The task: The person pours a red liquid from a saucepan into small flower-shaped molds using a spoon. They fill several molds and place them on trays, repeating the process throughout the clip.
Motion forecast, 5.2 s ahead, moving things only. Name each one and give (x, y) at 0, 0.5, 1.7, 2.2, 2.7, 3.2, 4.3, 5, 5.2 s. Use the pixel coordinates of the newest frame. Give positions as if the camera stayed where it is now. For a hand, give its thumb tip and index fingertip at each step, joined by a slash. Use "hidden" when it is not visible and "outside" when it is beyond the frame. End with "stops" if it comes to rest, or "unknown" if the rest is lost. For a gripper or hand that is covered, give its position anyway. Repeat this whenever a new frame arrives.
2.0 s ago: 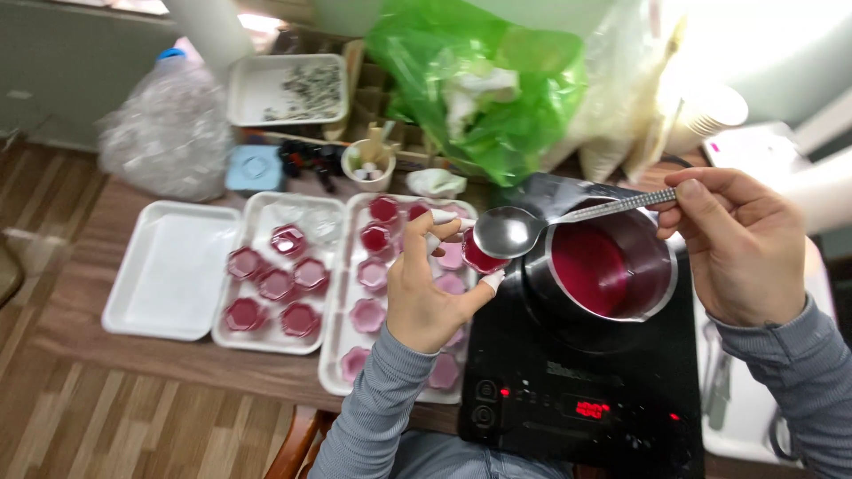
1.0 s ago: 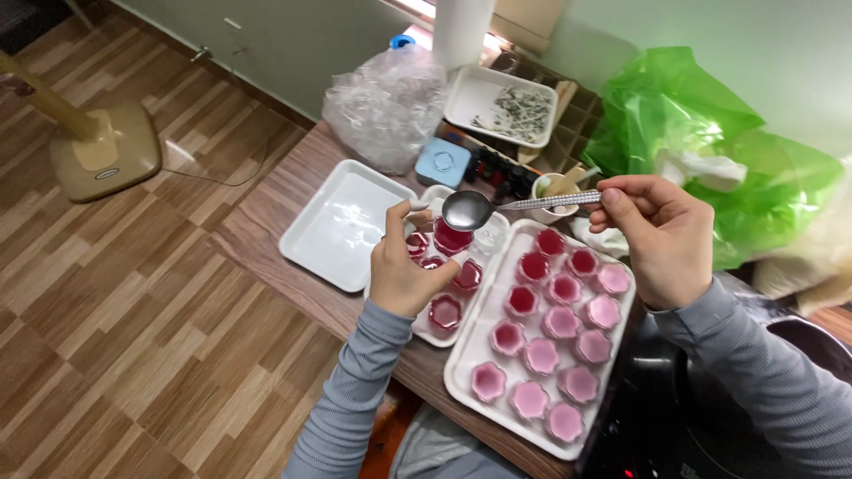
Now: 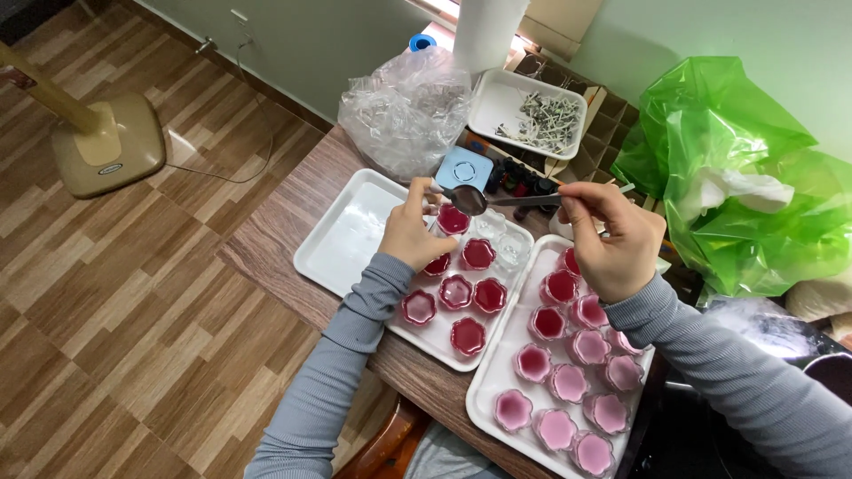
metal spoon: (513, 201) (509, 201) (506, 199) (516, 193) (548, 202) (552, 199) (585, 215) (746, 306) (806, 356)
clear flower-shaped mold: (487, 228) (487, 228) (487, 228) (487, 228) (487, 228) (492, 212) (504, 237) (605, 312) (652, 354)
left hand: (454, 238)/(437, 188) (460, 236)/(444, 185) (453, 242)/(443, 189) (452, 243)/(445, 186) (465, 208)/(468, 189) (479, 209)/(489, 199) (497, 221)/(498, 211) (597, 294)/(592, 283) (639, 335)/(633, 322)
right hand: (572, 197)/(568, 188) (550, 197)/(546, 186) (544, 195)/(540, 183) (568, 175)/(563, 170) (606, 184)/(602, 180) (595, 187)/(593, 181) (644, 200)/(643, 193) outside outside

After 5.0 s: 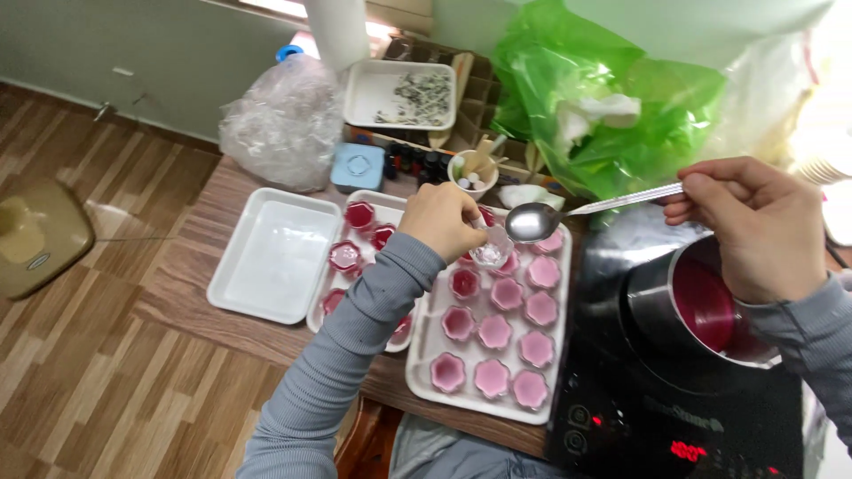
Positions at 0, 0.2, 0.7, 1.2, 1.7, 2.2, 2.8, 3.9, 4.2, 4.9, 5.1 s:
metal spoon: (599, 206) (656, 234) (750, 364) (761, 422) (732, 429) (715, 429) (830, 358) (753, 322) (755, 319) (742, 317) (745, 319)
clear flower-shaped mold: (490, 249) (538, 274) (624, 357) (641, 384) (650, 386) (633, 389) (663, 351) (656, 336) stops
left hand: (481, 235)/(476, 226) (524, 260)/(519, 250) (620, 338)/(612, 328) (636, 369)/(631, 354) (657, 395)/(643, 347) (631, 415)/(631, 362) (656, 374)/(660, 325) (648, 357)/(653, 311) stops
right hand: (695, 181)/(689, 172) (773, 216)/(763, 214) outside outside outside/(850, 464) (788, 467)/(786, 450) outside (832, 360)/(829, 348) (824, 358)/(831, 343) (825, 367)/(827, 358) (835, 377)/(838, 368)

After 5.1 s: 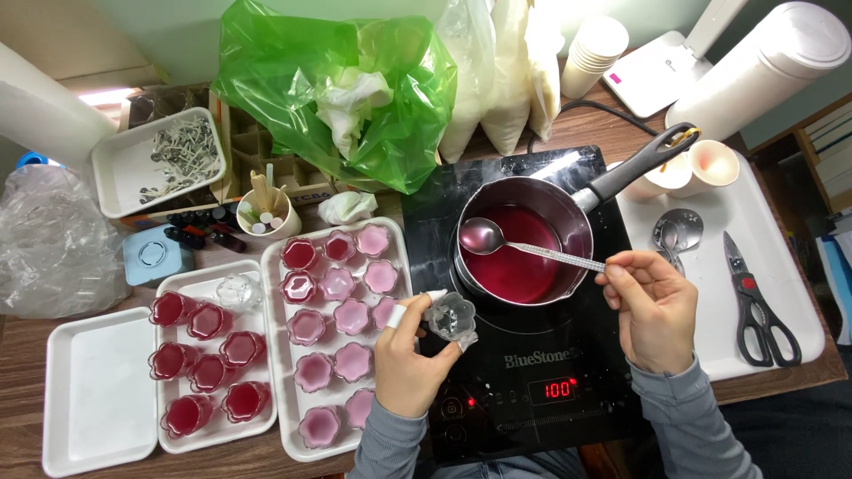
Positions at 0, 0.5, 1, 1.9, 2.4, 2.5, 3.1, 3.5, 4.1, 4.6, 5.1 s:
metal spoon: (535, 250) (535, 252) (554, 255) (543, 322) (579, 248) (573, 243) (527, 256) (533, 255) (562, 242) (553, 265) (543, 298)
left hand: (457, 339)/(439, 294) (468, 337)/(441, 296) (472, 334)/(440, 290) (482, 333)/(441, 288) (468, 336)/(434, 293) (465, 336)/(430, 294) (466, 337)/(426, 294) (467, 339)/(426, 294) (480, 330)/(446, 289) stops
right hand: (615, 270)/(613, 260) (617, 275)/(604, 264) (645, 270)/(636, 262) (656, 327)/(655, 318) (675, 253)/(663, 250) (664, 252)/(654, 249) (585, 263)/(585, 252) (614, 260)/(612, 249) (655, 252)/(650, 241) (661, 267)/(654, 259) (646, 315)/(650, 303)

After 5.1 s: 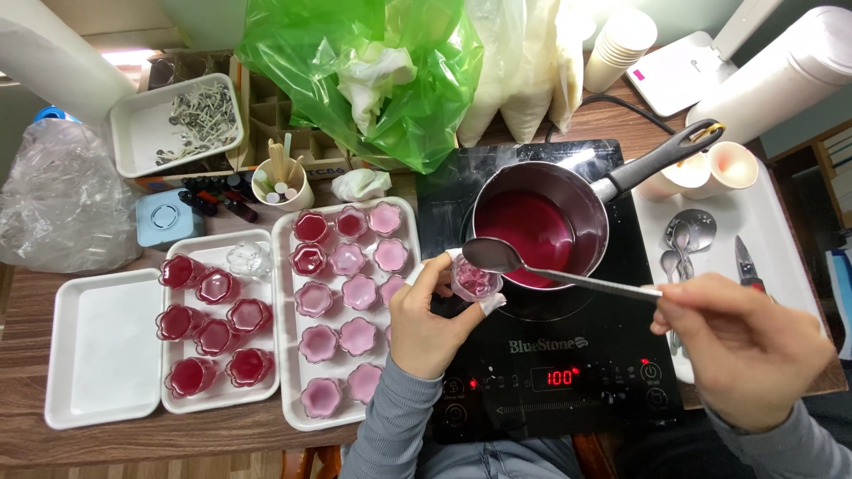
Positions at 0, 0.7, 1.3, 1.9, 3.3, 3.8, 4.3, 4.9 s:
metal spoon: (562, 277) (581, 225) (546, 251) (553, 235) (566, 284) (595, 227) (561, 249) (559, 240)
left hand: (500, 299)/(464, 252) (485, 299)/(453, 258) (484, 302)/(452, 263) (486, 304)/(453, 264) (501, 292)/(465, 247) (490, 298)/(458, 255) (484, 302)/(450, 263) (485, 301)/(454, 263)
right hand: (667, 298)/(673, 286) (658, 238)/(659, 234) (614, 251)/(611, 242) (639, 252)/(633, 243) (681, 302)/(693, 292) (695, 240)/(689, 235) (630, 252)/(627, 244) (646, 250)/(640, 241)

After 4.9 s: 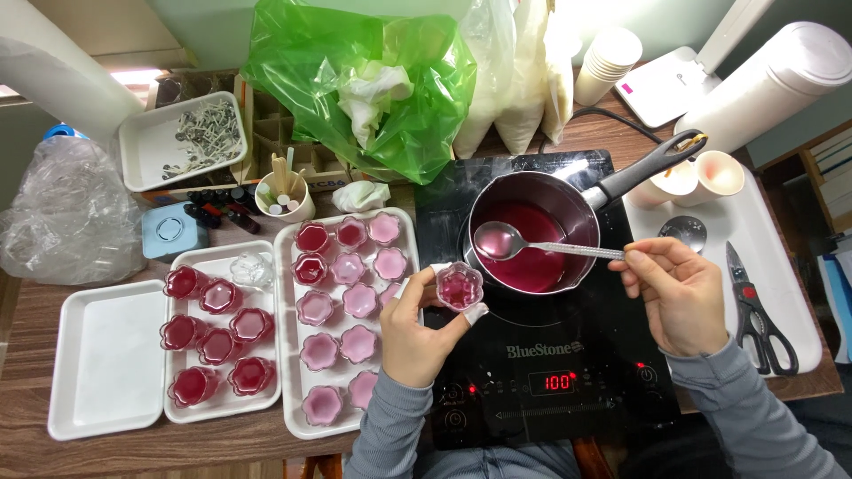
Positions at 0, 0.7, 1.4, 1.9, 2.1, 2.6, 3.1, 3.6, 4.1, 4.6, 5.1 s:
metal spoon: (552, 247) (573, 240) (550, 286) (575, 241) (583, 225) (545, 244) (546, 249) (567, 232) (546, 265) (544, 294) (567, 245)
right hand: (636, 256)/(631, 248) (677, 249)/(671, 245) (650, 297)/(652, 284) (679, 245)/(669, 240) (670, 230)/(670, 222) (612, 246)/(611, 241) (623, 252)/(618, 244) (665, 244)/(659, 234) (651, 264)/(645, 251) (644, 307)/(653, 296) (672, 246)/(662, 237)

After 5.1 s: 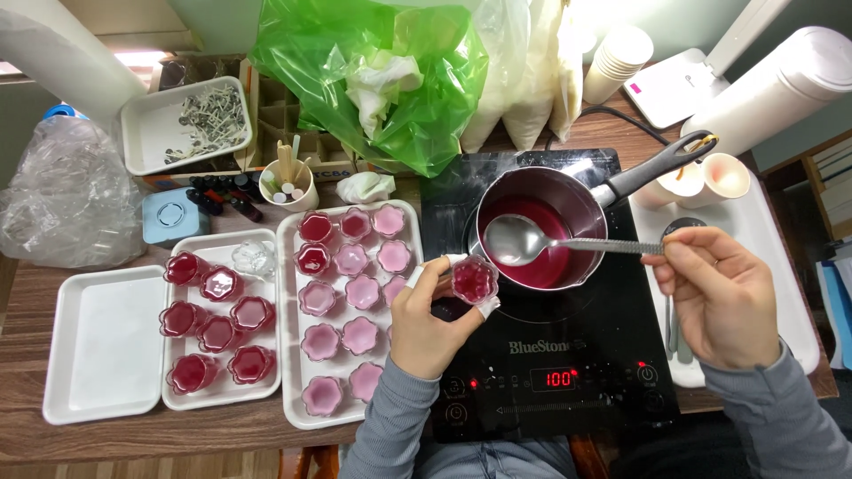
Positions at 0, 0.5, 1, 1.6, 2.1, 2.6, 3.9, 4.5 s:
metal spoon: (575, 243) (574, 235) (550, 257) (569, 237) (575, 240) (551, 277) (564, 221) (545, 259)
clear flower-shaped mold: (474, 279) (472, 281) (469, 283) (471, 283) (476, 282) (474, 284) (460, 280) (442, 275)
left hand: (493, 301)/(463, 261) (492, 304)/(461, 260) (489, 305)/(460, 263) (492, 304)/(460, 262) (494, 305)/(465, 262) (493, 304)/(458, 262) (480, 301)/(449, 264) (462, 296)/(434, 257)
right hand: (682, 248)/(671, 238) (644, 239)/(643, 232) (622, 251)/(617, 244) (661, 245)/(658, 237) (680, 246)/(674, 237) (650, 286)/(652, 273) (622, 239)/(624, 227) (620, 256)/(607, 250)

